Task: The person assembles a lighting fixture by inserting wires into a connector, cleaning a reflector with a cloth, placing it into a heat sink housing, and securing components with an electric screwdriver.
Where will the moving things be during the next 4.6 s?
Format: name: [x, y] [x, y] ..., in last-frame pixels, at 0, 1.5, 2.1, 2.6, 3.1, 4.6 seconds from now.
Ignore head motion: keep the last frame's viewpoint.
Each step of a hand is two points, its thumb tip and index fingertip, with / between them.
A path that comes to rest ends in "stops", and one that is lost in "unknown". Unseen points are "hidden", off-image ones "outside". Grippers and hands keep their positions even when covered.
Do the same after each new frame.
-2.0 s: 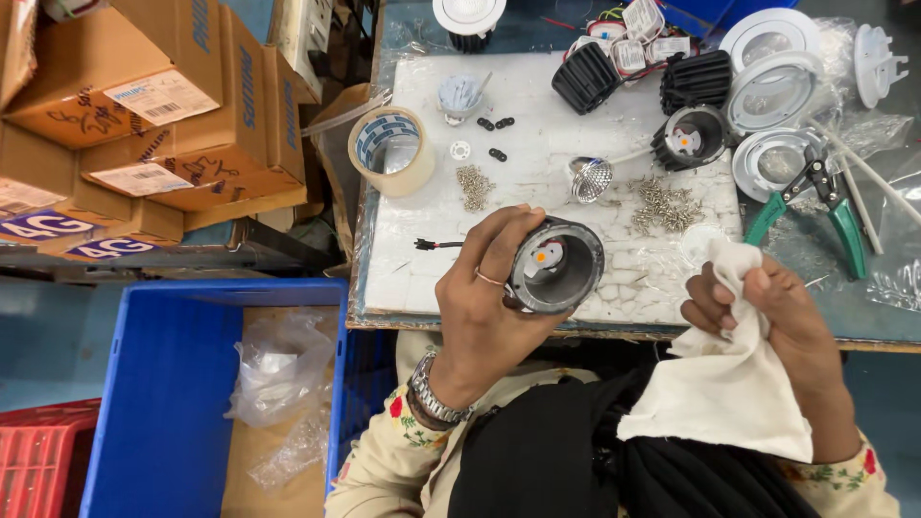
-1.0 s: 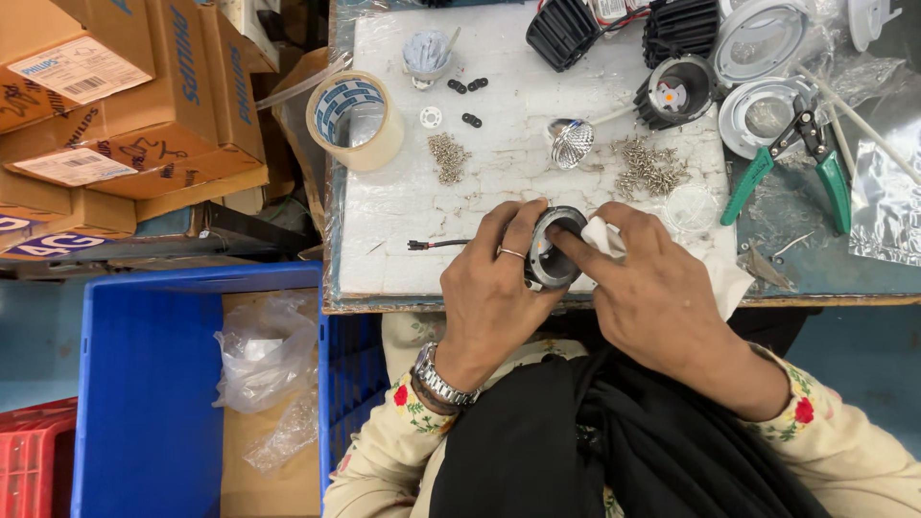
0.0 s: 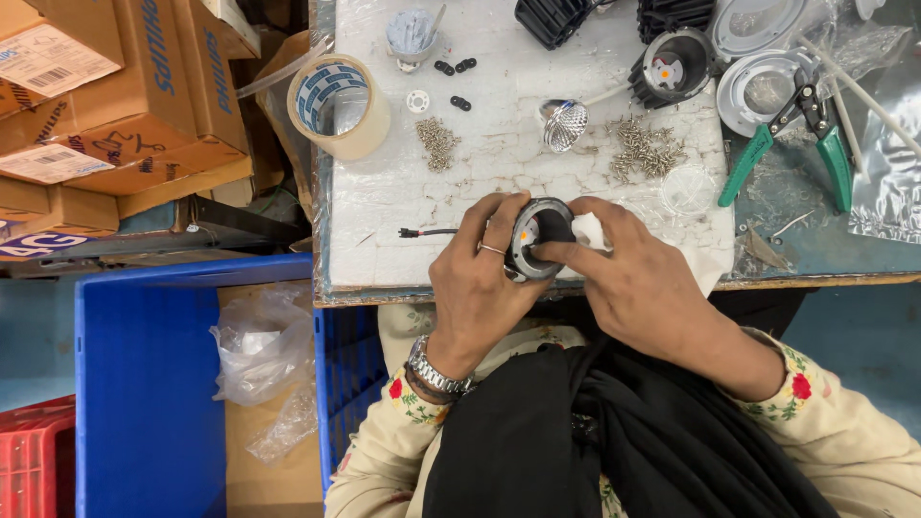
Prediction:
black finned heat sink housing: [540, 239] [519, 227] [532, 223] [530, 224] [527, 228] [525, 231]
white cloth: [694, 259] [737, 99] stops
faceted silver reflector: hidden [514, 227] [538, 220] [536, 221] [534, 228] [531, 231]
left hand: [553, 258]/[522, 192] [456, 134]/[511, 82] [538, 255]/[521, 180] [537, 257]/[520, 187] stops
right hand: [590, 276]/[543, 248] [530, 257]/[507, 192] [542, 249]/[519, 196] [541, 251]/[522, 200] [555, 252]/[513, 213] [560, 242]/[509, 215]

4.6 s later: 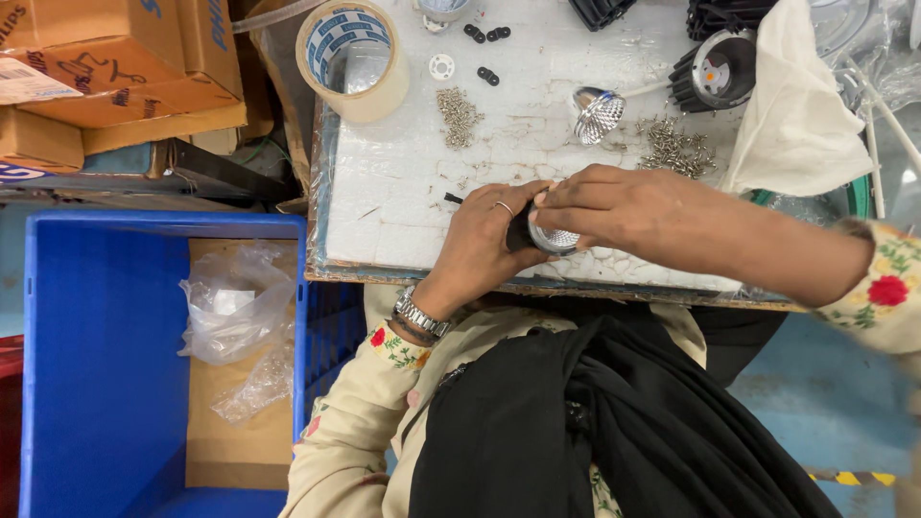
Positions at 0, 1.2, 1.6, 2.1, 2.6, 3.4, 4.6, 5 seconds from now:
left hand: [548, 260]/[547, 182] [544, 260]/[546, 183] [548, 260]/[544, 185] [550, 259]/[545, 188] [546, 263]/[542, 196] [547, 258]/[542, 186] [554, 270]/[545, 193] [568, 258]/[542, 182]
right hand: [583, 245]/[535, 211] [581, 258]/[536, 213] [576, 260]/[546, 212] [572, 257]/[561, 210] [844, 201]/[882, 181] outside/[848, 480] [920, 278]/[913, 316] [786, 95]/[794, 77]

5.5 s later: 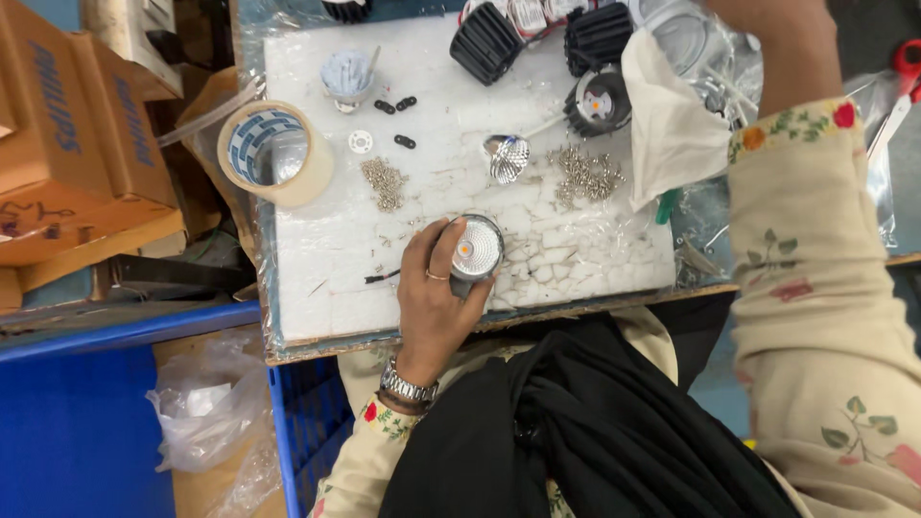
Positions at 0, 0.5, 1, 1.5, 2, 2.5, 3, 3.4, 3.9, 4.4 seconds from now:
black finned heat sink housing: [472, 250] [470, 252] [343, 299] [471, 268] [545, 214] [504, 261] [499, 254] stops
faceted silver reflector: [475, 248] [473, 248] [329, 334] [428, 295] hidden hidden hidden hidden hidden hidden
white trim ring: [684, 40] [598, 147] [502, 267] [514, 299] [499, 276] [498, 273] [496, 267] [499, 265] stops
left hand: [488, 278]/[458, 222] [488, 278]/[448, 221] [409, 305]/[274, 293] [505, 308]/[417, 241] [525, 276]/[487, 218] [511, 311]/[460, 234] [505, 300]/[470, 205] [505, 298]/[471, 207] [508, 296]/[513, 239] [505, 300]/[514, 238]

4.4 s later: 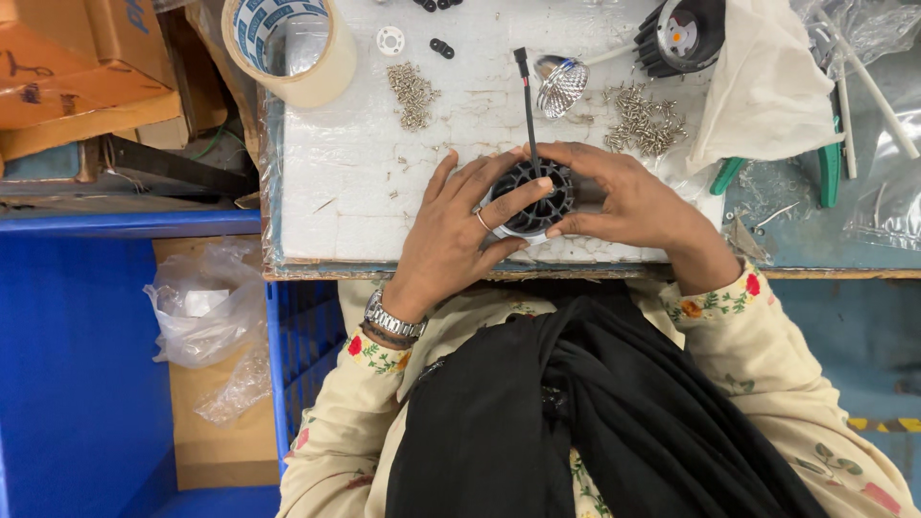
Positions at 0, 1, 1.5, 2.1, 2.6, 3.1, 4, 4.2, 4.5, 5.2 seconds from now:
green electric screwdriver: hidden hidden hidden hidden outside outside [920, 124] [822, 236] [777, 232] [773, 223]
left hand: [523, 251]/[546, 182] [520, 255]/[516, 155] [651, 96]/[650, 100] [613, 125]/[633, 112] [630, 71]/[641, 79] [607, 209]/[605, 165] [633, 142]/[598, 134] [553, 259]/[532, 255] [548, 267]/[536, 252] [550, 265]/[546, 248]
right hand: [552, 236]/[529, 147] [598, 205]/[606, 109] outside outside outside outside outside outside outside/[857, 241] outside/[852, 226]

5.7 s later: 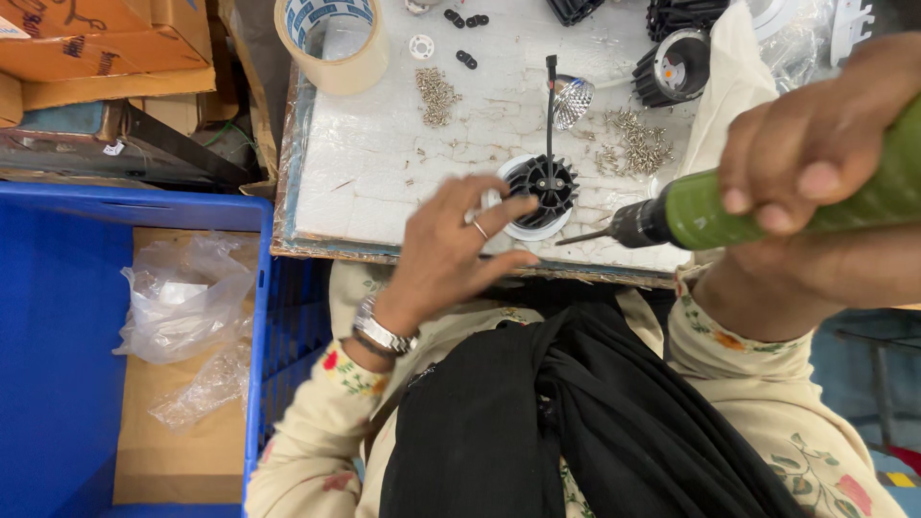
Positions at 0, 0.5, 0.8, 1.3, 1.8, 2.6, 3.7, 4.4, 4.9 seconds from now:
black finned heat sink housing: [541, 191] [543, 189] [544, 190] [543, 191] [543, 192] [539, 193] [565, 194] [558, 173] [558, 173]
white trim ring: [534, 201] [538, 204] [537, 204] [536, 205] [536, 207] [532, 207] [558, 206] [549, 184] [549, 184]
green electric screwdriver: [777, 194] [787, 176] [769, 167] [767, 173] [786, 171] [791, 165] [903, 58] outside outside
left hand: [534, 262]/[537, 207] [526, 217]/[564, 193] [524, 221]/[563, 197] [526, 223]/[563, 198] [527, 223]/[560, 198] [524, 224]/[554, 200] [523, 218]/[569, 203] [587, 176]/[566, 141] [609, 168]/[600, 159]
right hand: [895, 178]/[827, 191] outside/[857, 79] outside/[783, 88] outside/[755, 108] [915, 289]/[723, 97] [857, 272]/[682, 116] outside/[830, 49] outside/[857, 38] outside/[916, 20]

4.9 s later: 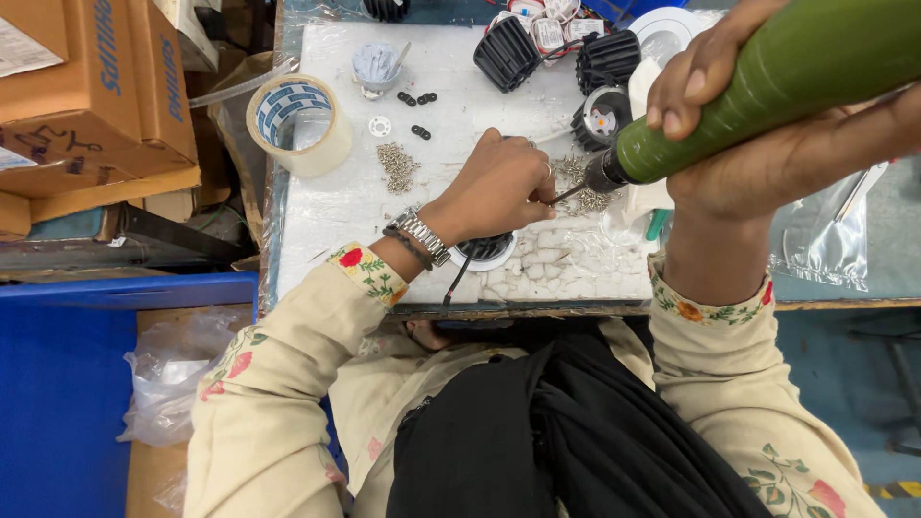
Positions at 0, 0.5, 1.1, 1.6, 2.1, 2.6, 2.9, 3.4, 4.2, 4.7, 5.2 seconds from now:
black finned heat sink housing: [485, 240] [485, 240] [469, 247] [467, 249] [487, 240] [487, 246] [487, 248] [490, 252] [480, 225] [492, 214] [492, 216]
white trim ring: [482, 249] [482, 249] [466, 259] [461, 262] [479, 257] [479, 260] [479, 263] [481, 268] [481, 238] [489, 235] [489, 235]
green electric screwdriver: [763, 83] [765, 113] [670, 216] [615, 197] [633, 205] [593, 210] [589, 211] [615, 235] [744, 147] [655, 154] [628, 142]
left hand: [550, 216]/[541, 209] [454, 206]/[506, 194] [505, 214]/[490, 221] [498, 211]/[509, 225] [502, 207]/[511, 216] [506, 209]/[512, 219] [504, 209]/[512, 217] [508, 216]/[511, 220] [455, 228]/[456, 171] [510, 198]/[516, 186] [510, 201]/[515, 188]
right hand: outside/[734, 88] outside/[778, 94] [747, 197]/[678, 205] [792, 243]/[594, 147] [796, 268]/[622, 146] [576, 288]/[537, 183] [696, 271]/[551, 160] [664, 299]/[553, 204] [898, 210]/[726, 92] [775, 223]/[621, 105] [722, 202]/[578, 99]

